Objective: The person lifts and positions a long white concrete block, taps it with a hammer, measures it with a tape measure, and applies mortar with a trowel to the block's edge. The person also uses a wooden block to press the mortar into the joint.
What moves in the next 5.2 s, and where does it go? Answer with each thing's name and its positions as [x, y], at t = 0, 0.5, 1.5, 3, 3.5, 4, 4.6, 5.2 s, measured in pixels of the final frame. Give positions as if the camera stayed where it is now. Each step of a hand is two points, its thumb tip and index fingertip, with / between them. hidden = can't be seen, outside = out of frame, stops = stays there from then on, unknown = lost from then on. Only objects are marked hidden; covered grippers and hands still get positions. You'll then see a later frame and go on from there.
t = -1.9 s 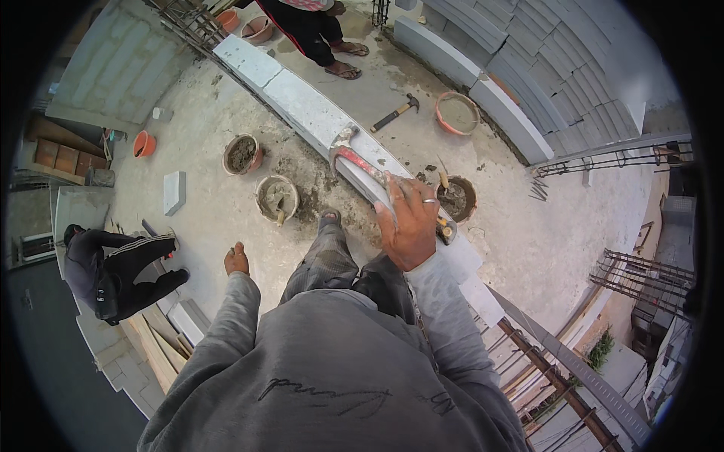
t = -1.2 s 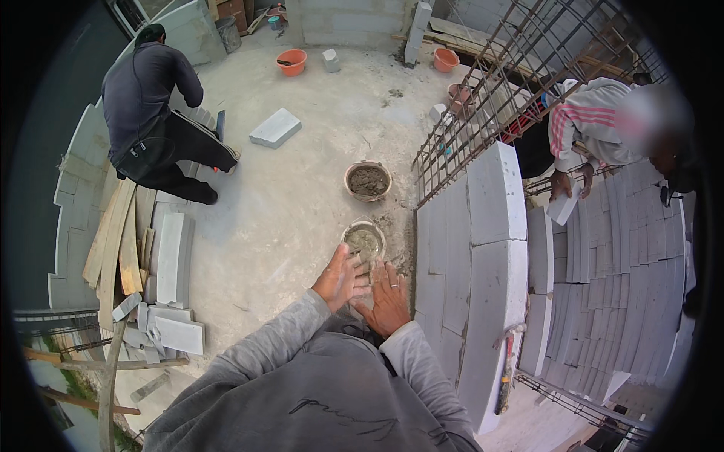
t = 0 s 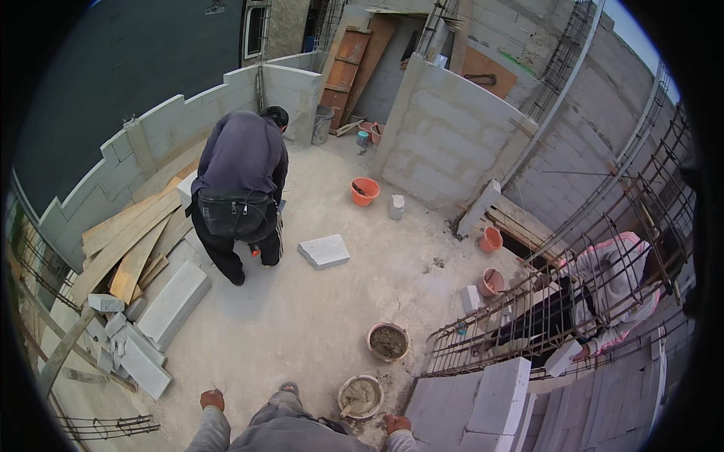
white tape measure: hidden hidden [269, 229] [269, 229] [269, 229] [284, 229] [329, 193] [357, 302]
left hand: [218, 393]/[216, 394] [191, 386]/[193, 386] [212, 348]/[212, 349] [234, 187]/[222, 178] [231, 191]/[223, 178] [233, 188]/[224, 178] [320, 194]/[323, 202] [363, 287]/[364, 301]
right hand: [383, 421]/[393, 408] [366, 399]/[371, 396] [336, 276]/[342, 272] [346, 248]/[349, 245] [276, 240]/[271, 233] [283, 236]/[284, 236] [319, 200]/[335, 203] [342, 294]/[356, 309]

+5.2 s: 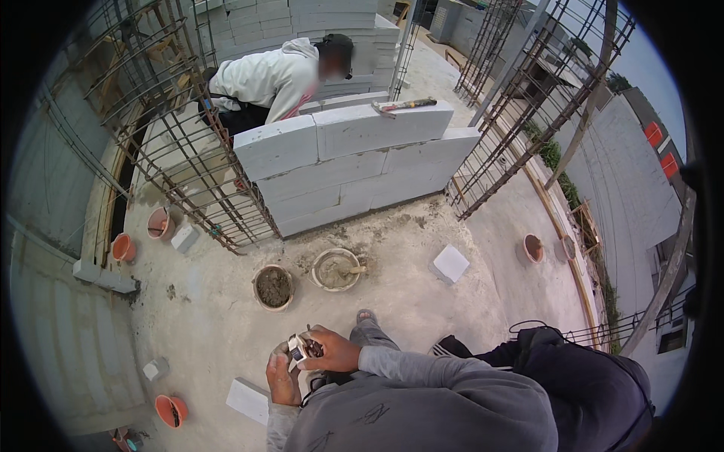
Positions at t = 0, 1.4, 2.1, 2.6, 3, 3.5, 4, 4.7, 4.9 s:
white tape measure: [300, 348] [411, 142] [422, 133] [436, 102] [434, 103] [434, 105] [434, 128] [440, 102] [439, 99]
left hand: [279, 355]/[285, 342] [401, 159]/[397, 153] [416, 155]/[412, 145] [429, 122]/[426, 113] [429, 124]/[423, 115] [432, 121]/[427, 112] [434, 143]/[427, 137] [438, 118]/[433, 110] [437, 115]/[432, 107]
right hand: [303, 366]/[299, 343] [475, 155]/[472, 157] [471, 138]/[469, 140] [479, 115]/[478, 116] [478, 114]/[477, 116] [475, 121]/[474, 123] [471, 138]/[470, 140] [476, 115]/[475, 117] [476, 114]/[475, 116]

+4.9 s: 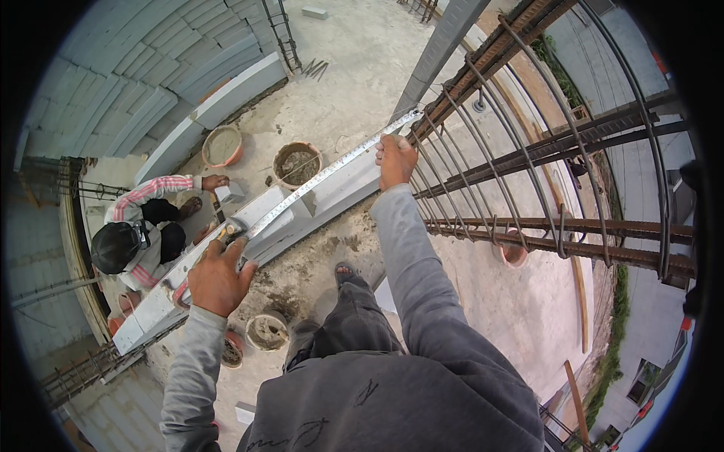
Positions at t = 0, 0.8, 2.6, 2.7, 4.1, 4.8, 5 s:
white tape measure: [231, 253] [237, 244] [241, 246] [240, 245] [290, 378] [367, 448] [375, 445]
left hand: [252, 268]/[241, 240] [257, 258]/[245, 236] [259, 258]/[247, 237] [259, 258]/[247, 237] [295, 387]/[295, 361] [231, 346]/[231, 336] [228, 379]/[224, 369]
right hand: [383, 135]/[382, 140] [393, 136]/[392, 141] [400, 144]/[400, 150] [399, 144]/[400, 150] [296, 384]/[288, 367] [373, 451]/[368, 447] [381, 447]/[375, 444]

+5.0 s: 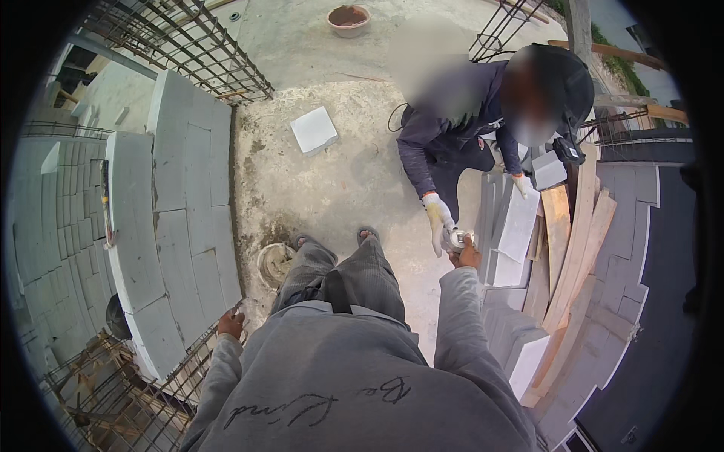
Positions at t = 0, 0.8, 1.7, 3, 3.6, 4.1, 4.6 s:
mortar trowel with wooden handle: hidden [266, 268] [263, 267] [250, 273] [180, 185] [151, 171] [151, 171]
left hand: [241, 316]/[237, 314] [299, 368]/[284, 362] [320, 336]/[316, 334] [219, 330]/[210, 328] [108, 270]/[105, 272] [112, 267]/[112, 265] [112, 266]/[111, 261]
right hand: [467, 233]/[460, 239] [404, 225]/[400, 203] [293, 248]/[292, 245] [297, 270]/[292, 265] [204, 206]/[205, 199] [171, 195]/[175, 178] [175, 195]/[175, 178]

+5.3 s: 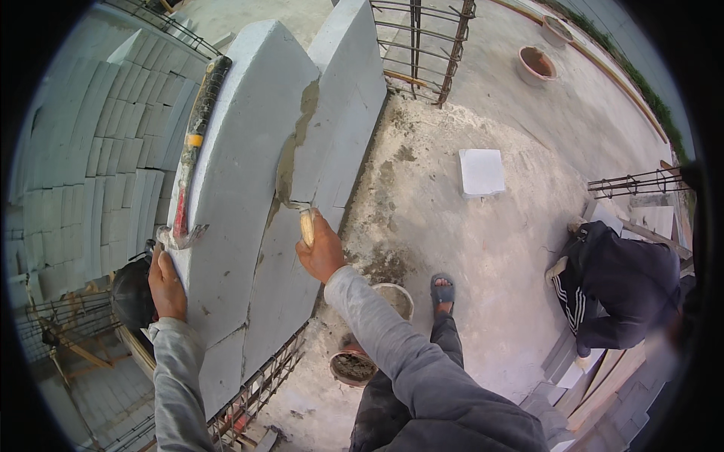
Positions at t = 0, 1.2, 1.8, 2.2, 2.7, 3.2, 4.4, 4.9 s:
mortar trowel with wooden handle: [290, 188] [391, 321] [319, 238] [295, 253] [317, 239] [287, 234] [296, 201] [280, 206]
left hand: [160, 252]/[158, 244] [129, 252]/[124, 243] [148, 249]/[148, 247] [152, 252]/[157, 246] [152, 255]/[159, 247] [160, 252]/[162, 243] stops
right hand: [305, 239]/[313, 210] [394, 334]/[395, 328] [334, 266]/[341, 251] [308, 293]/[314, 274] [318, 274]/[326, 262] [302, 274]/[302, 260] [292, 230]/[299, 219] [285, 246]/[296, 233]

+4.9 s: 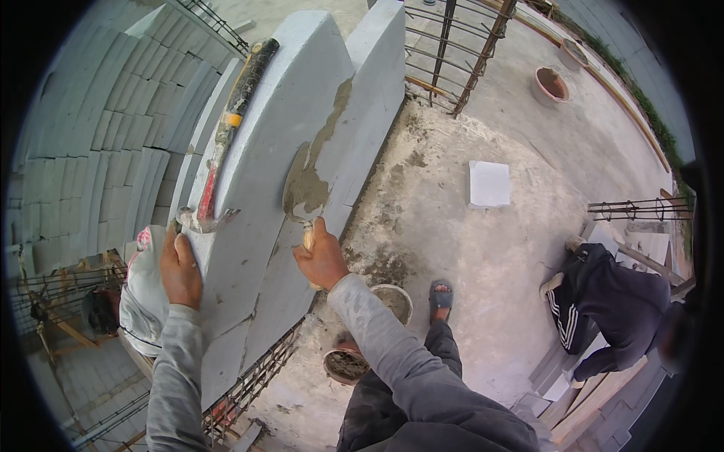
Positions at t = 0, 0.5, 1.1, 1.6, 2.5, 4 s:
mortar trowel with wooden handle: [301, 198] [343, 142] [318, 214] [313, 225] [276, 271] [379, 320]
left hand: [179, 236]/[176, 220] [179, 235]/[177, 224] [176, 235]/[175, 221] [174, 234]/[175, 219] [173, 228]/[174, 218] [152, 217]/[149, 212]
right hand: [302, 239]/[314, 227] [335, 187]/[348, 169] [316, 248]/[322, 241] [315, 261]/[317, 253] [286, 303]/[293, 289] [384, 338]/[388, 328]

